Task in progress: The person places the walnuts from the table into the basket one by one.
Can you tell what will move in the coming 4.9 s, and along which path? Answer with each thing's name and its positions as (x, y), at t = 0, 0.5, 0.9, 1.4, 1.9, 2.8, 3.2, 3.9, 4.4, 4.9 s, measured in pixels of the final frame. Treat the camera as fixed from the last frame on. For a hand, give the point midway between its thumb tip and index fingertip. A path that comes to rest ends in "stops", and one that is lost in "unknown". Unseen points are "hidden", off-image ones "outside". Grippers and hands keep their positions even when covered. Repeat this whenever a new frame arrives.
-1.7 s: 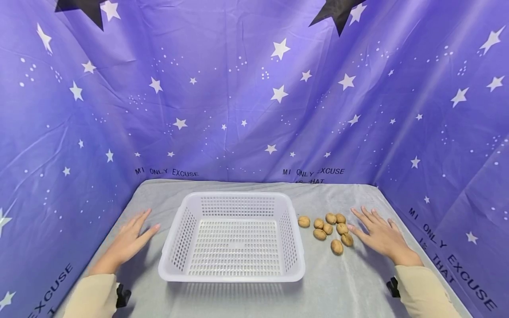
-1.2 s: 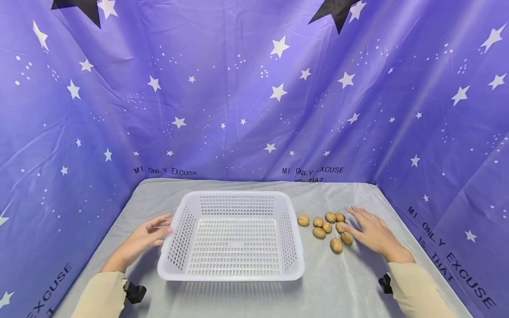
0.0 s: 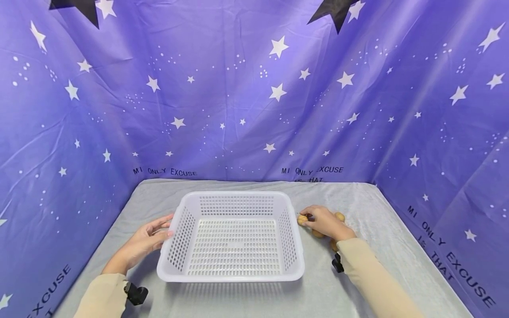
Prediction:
tan walnut: (302, 220) (305, 215) (304, 199) (270, 193) (225, 211) (210, 224) stops
right hand: (305, 219) (307, 215) (307, 198) (272, 194) (226, 213) (209, 225) (215, 216) (255, 201) (300, 201) (321, 219)

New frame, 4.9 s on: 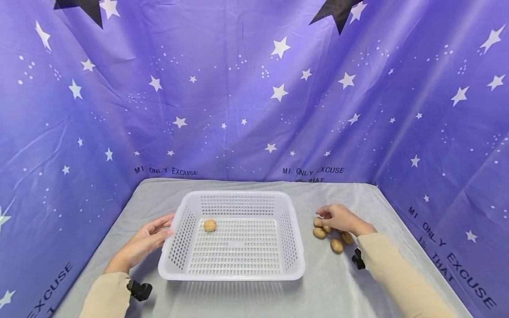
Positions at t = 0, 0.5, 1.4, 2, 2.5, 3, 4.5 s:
tan walnut: (318, 223) (318, 222) (318, 207) (290, 190) (249, 200) (228, 216) (227, 223)
right hand: (322, 219) (322, 223) (322, 206) (294, 191) (252, 201) (231, 218) (233, 208)

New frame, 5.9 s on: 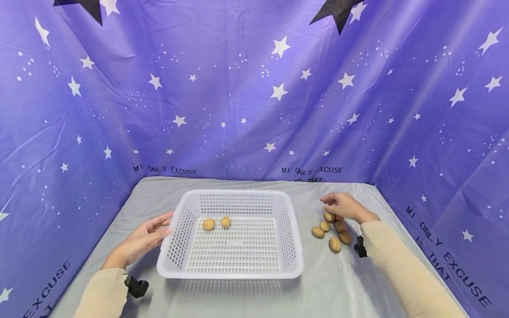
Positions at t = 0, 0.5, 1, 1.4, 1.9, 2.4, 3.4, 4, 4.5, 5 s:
tan walnut: (329, 216) (329, 217) (328, 215) (325, 206) (314, 195) (284, 193) (239, 216) (237, 221) stops
right hand: (326, 205) (332, 215) (331, 215) (328, 206) (318, 194) (286, 193) (240, 217) (237, 221) (238, 212) (249, 200)

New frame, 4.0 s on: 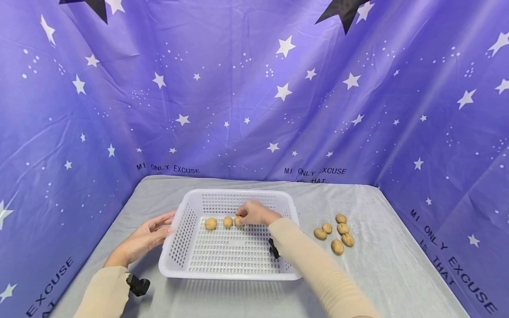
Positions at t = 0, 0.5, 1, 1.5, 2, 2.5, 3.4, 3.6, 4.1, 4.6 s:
tan walnut: (341, 218) (341, 218) (341, 218) (341, 218) (341, 218) (341, 218) (340, 212) (338, 207) (321, 196) (293, 192)
right hand: (239, 221) (241, 212) (252, 201) (287, 192) (322, 200) (343, 214) (342, 208) (341, 204) (323, 194) (294, 190)

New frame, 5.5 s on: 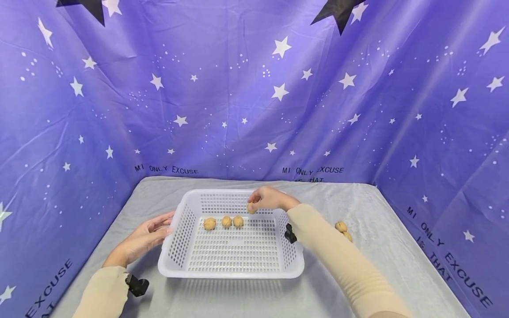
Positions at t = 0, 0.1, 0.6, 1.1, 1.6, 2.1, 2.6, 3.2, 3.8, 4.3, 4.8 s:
tan walnut: (251, 208) (252, 211) (252, 221) stops
tan walnut: (325, 227) (325, 227) (325, 227) (325, 227) (325, 227) (325, 227) (325, 227) (325, 227) (326, 226) (318, 209) (302, 196)
right hand: (251, 208) (251, 211) (251, 221) (252, 217) (260, 203) (289, 195) (314, 203) (327, 223) (327, 226) (320, 209) (303, 195)

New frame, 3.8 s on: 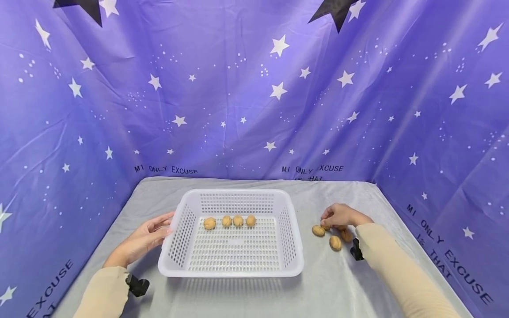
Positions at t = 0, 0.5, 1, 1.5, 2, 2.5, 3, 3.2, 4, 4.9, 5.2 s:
tan walnut: (325, 224) (317, 208) (301, 194) (274, 194) (261, 204) (261, 216) (263, 222) stops
right hand: (327, 225) (319, 208) (302, 194) (274, 195) (261, 204) (263, 218) (267, 224) (266, 223) (270, 200) (334, 207) (342, 220)

